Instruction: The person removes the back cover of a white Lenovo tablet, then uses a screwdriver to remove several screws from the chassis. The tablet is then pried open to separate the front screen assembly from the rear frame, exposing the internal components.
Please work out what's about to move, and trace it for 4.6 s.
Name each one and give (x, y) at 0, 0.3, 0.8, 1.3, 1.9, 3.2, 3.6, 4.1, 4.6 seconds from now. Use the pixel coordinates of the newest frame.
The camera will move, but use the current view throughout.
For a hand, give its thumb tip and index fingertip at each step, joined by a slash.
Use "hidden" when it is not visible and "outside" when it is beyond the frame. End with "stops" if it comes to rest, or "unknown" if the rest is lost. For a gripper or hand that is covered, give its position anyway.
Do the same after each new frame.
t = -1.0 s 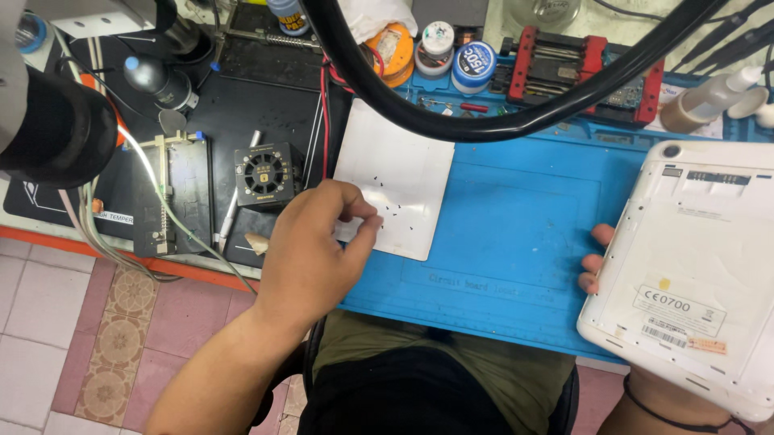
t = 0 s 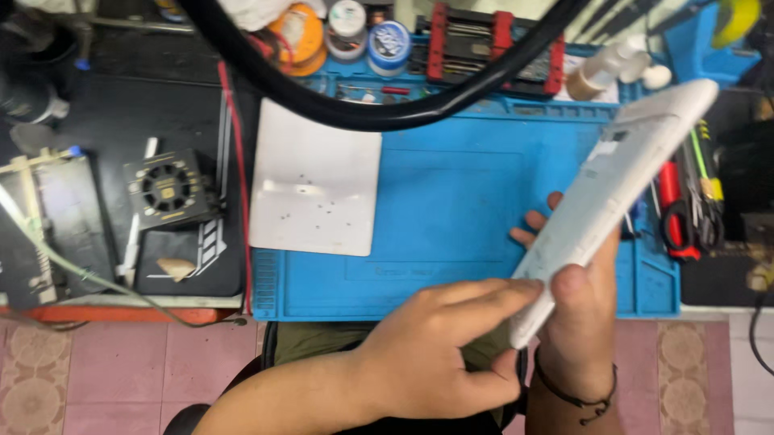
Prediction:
white Lenovo tablet: (614, 205) (575, 197) (550, 195) (550, 207) (590, 260) (619, 239) (614, 237) (591, 229) (502, 271)
white tablet rear frame with metal plate: (605, 205) (573, 197) (542, 192) (526, 193) (475, 222) (322, 189) (302, 194) stops
left hand: (516, 362)/(537, 296) (487, 352)/(511, 283) (467, 340)/(484, 277) (463, 317)/(477, 261) (440, 307)/(457, 268) (315, 262)/(291, 198) (294, 306)/(235, 245) (295, 342)/(230, 313) (473, 293)/(481, 271)
right hand: (573, 273)/(590, 184) (544, 274)/(596, 173) (481, 316)/(584, 169) (493, 306)/(579, 174) (621, 362)/(558, 266) (684, 297)/(598, 197) (724, 299)/(589, 196) (740, 292)/(563, 189) (581, 284)/(533, 258)

